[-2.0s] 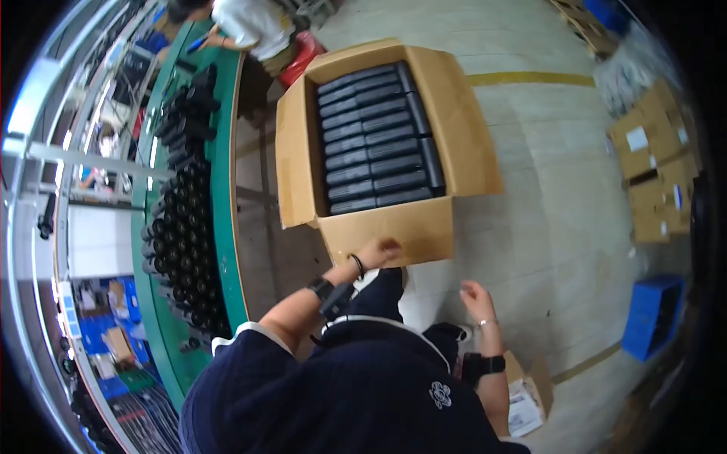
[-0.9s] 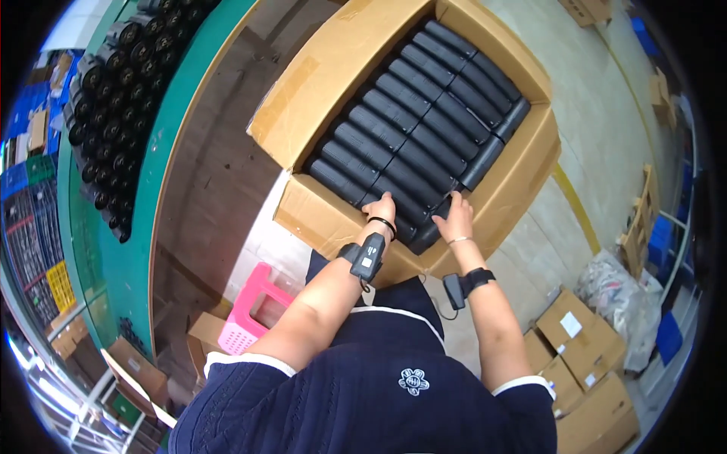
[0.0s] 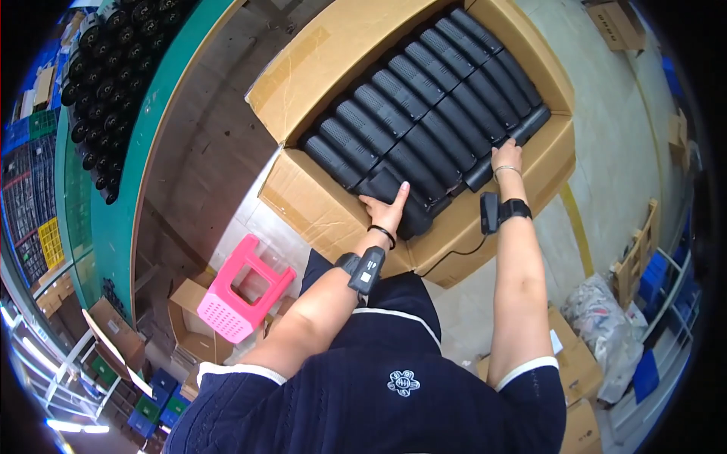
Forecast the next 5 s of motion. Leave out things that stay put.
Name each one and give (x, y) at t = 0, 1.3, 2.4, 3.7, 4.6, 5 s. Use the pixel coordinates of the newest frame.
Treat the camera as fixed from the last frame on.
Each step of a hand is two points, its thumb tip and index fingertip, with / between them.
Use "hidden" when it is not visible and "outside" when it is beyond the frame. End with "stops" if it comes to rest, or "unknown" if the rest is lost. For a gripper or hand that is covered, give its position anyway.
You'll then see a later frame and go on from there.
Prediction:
bunch of black tubes: (413, 187) (411, 189) (427, 172) (440, 169) (439, 183) (434, 192)
left hand: (404, 187)/(357, 196) (397, 191)/(361, 189) (398, 174)/(390, 172) (412, 176)/(395, 162) (402, 167)/(417, 167) (400, 178)/(414, 173)
right hand: (494, 144)/(508, 140) (420, 149)/(422, 134) (457, 173)/(475, 126) (459, 139)/(467, 128) (478, 168)/(460, 161) (458, 184)/(451, 176)

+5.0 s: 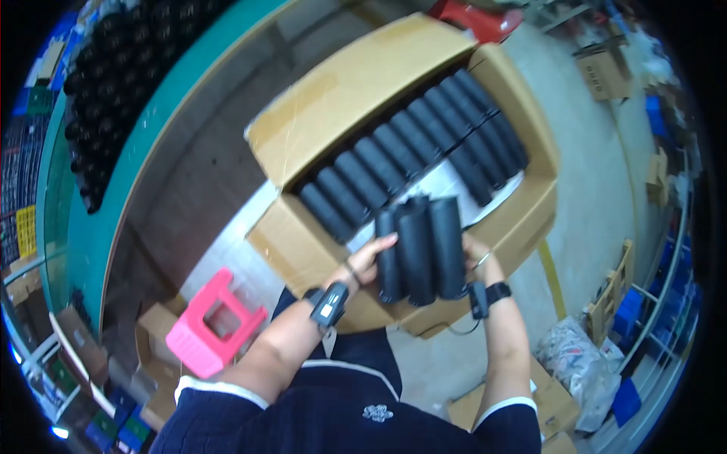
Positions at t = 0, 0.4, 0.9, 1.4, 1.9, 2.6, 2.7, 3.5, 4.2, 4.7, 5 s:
bunch of black tubes: (420, 250) (396, 261) (305, 271) (117, 238) (96, 259) (92, 248) (92, 246) (105, 241) (108, 236) (109, 224) (109, 224)
black tube: hidden hidden hidden hidden hidden (76, 277) (77, 277) (91, 279) (77, 284) (72, 291) (74, 294)
round black cap: hidden hidden hidden hidden hidden hidden hidden hidden (58, 288) (51, 305) (51, 310)
left hand: (394, 237)/(405, 232) (356, 255)/(376, 253) (228, 259)/(268, 262) (68, 261)/(77, 249) (73, 288)/(79, 272) (71, 261)/(79, 253) (73, 262)/(81, 255) (83, 271)/(87, 264) (76, 286)/(73, 275) (75, 293)/(68, 280) (74, 294)/(71, 282)
right hand: (446, 245)/(438, 236) (440, 268)/(416, 255) (333, 292)/(319, 270) (94, 216)/(108, 218) (62, 254)/(74, 258) (62, 252)/(75, 240) (62, 249)/(75, 243) (79, 231)/(96, 213) (93, 225)/(95, 198) (66, 283)/(69, 280) (66, 286)/(68, 284)

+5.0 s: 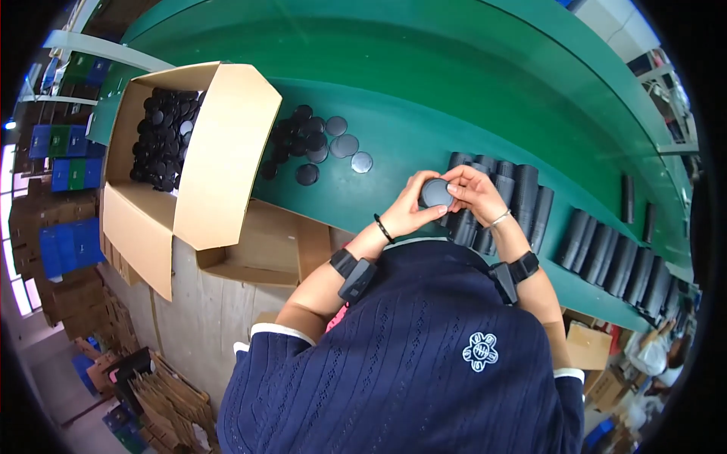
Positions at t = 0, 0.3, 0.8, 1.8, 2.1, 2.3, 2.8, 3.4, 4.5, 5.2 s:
black tube: (433, 200) (440, 188) (437, 195) (389, 195) (363, 199) (347, 212) (375, 200) (407, 181) (403, 190) (401, 189)
round black cap: (437, 193) (446, 176) (446, 188) (394, 164) (348, 133) (326, 119) stops
round black cap: (361, 162) (361, 162) (361, 162) (361, 162) (361, 162) (359, 163) (391, 161) (451, 168) (423, 184) (421, 183)
left hand: (444, 211)/(438, 177) (450, 199)/(436, 160) (453, 209)/(444, 178) (412, 197)/(389, 183) (385, 200)/(362, 183) (360, 193)/(350, 183) (390, 195)/(394, 168) (425, 199)/(413, 160) (439, 205)/(426, 167) (437, 195)/(425, 168)
right hand: (450, 185)/(444, 179) (461, 169)/(456, 162) (456, 194)/(447, 174) (413, 164)/(402, 154) (373, 136)/(376, 119) (368, 178)/(367, 147) (406, 181)/(389, 146) (473, 164)/(445, 144) (439, 196)/(425, 167) (438, 196)/(424, 169)

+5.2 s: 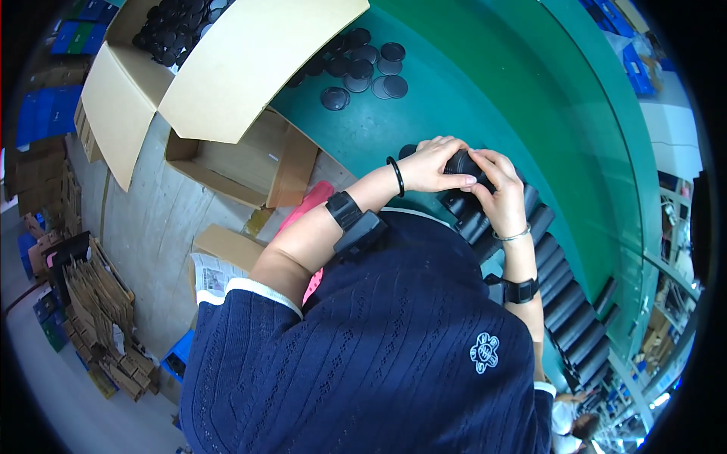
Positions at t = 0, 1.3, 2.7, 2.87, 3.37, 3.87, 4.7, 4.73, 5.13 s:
black tube: (437, 160) (435, 159) (428, 159) (429, 160) (430, 163) (432, 165) (433, 170) (429, 169) (503, 169)
round black cap: (470, 167) (464, 162) (447, 167) (446, 169) (447, 175) (445, 169) (436, 166) (428, 162) (489, 124)
left hand: (471, 185)/(467, 152) (463, 184)/(462, 149) (455, 190)/(455, 148) (456, 191)/(455, 148) (458, 192)/(459, 143) (451, 186)/(446, 134) (436, 180)/(444, 152) (431, 174)/(442, 152) (457, 102)/(488, 112)
right hand: (472, 186)/(474, 154) (465, 185)/(467, 148) (454, 170)/(447, 150) (451, 171)/(444, 154) (449, 170)/(445, 160) (455, 173)/(447, 152) (458, 163)/(447, 151) (457, 161)/(446, 149) (491, 213)/(504, 174)

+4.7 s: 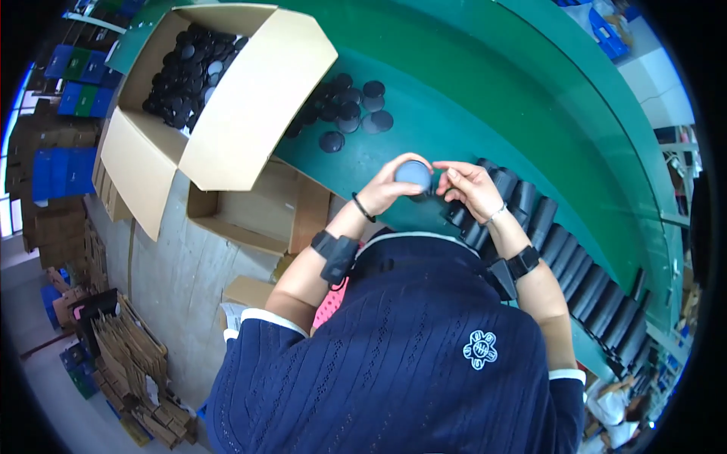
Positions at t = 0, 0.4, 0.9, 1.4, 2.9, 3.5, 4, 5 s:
black tube: (415, 182) (479, 169) (595, 182) (596, 178) (616, 219) stops
black tube: hidden hidden (475, 208) (475, 208) (530, 170) (439, 176) (429, 193) (438, 185)
round black cap: (412, 176) (449, 131) (600, 161) (602, 157) hidden hidden hidden hidden
left hand: (423, 188)/(431, 167) (432, 118)/(465, 121) (477, 184)/(466, 163) (470, 182)/(464, 171) (535, 186)/(534, 137) (448, 175)/(447, 153) (454, 191)/(453, 164) (446, 205)/(447, 161)
right hand: (447, 173)/(436, 165) (488, 214)/(495, 175) (586, 200)/(606, 198) (585, 199)/(604, 190) (546, 183)/(551, 148) (453, 167)/(446, 149) (467, 175)/(460, 156) (448, 189)/(447, 159)

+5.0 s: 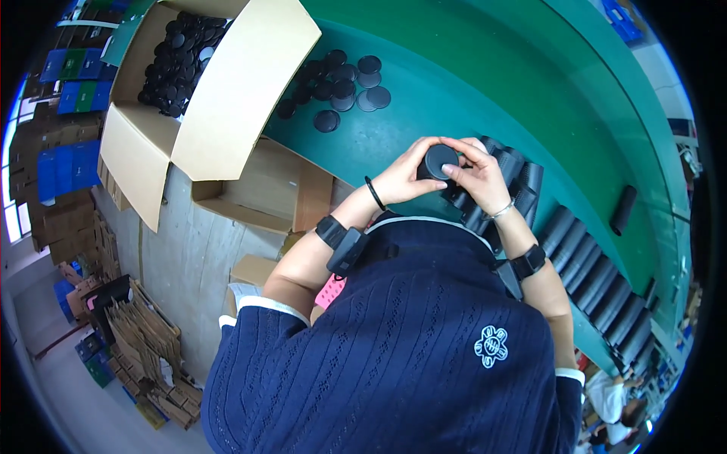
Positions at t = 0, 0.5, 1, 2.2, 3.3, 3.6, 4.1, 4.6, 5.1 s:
black tube: (434, 168) (434, 164) (431, 163) (426, 163) (408, 160) (411, 163) stops
left hand: (443, 190)/(444, 143) (437, 182)/(436, 139) (441, 178)/(430, 139) (433, 181)/(426, 133) (440, 180)/(439, 146) (445, 183)/(438, 153) (446, 183)/(442, 149) (448, 183)/(444, 153) (455, 188)/(448, 157)
right hand: (445, 173)/(444, 140) (435, 180)/(441, 135) (434, 179)/(434, 134) (428, 184)/(428, 136) (450, 172)/(448, 144) (452, 172)/(446, 149) (451, 174)/(451, 146) (451, 177)/(452, 148) (469, 167)/(459, 149)

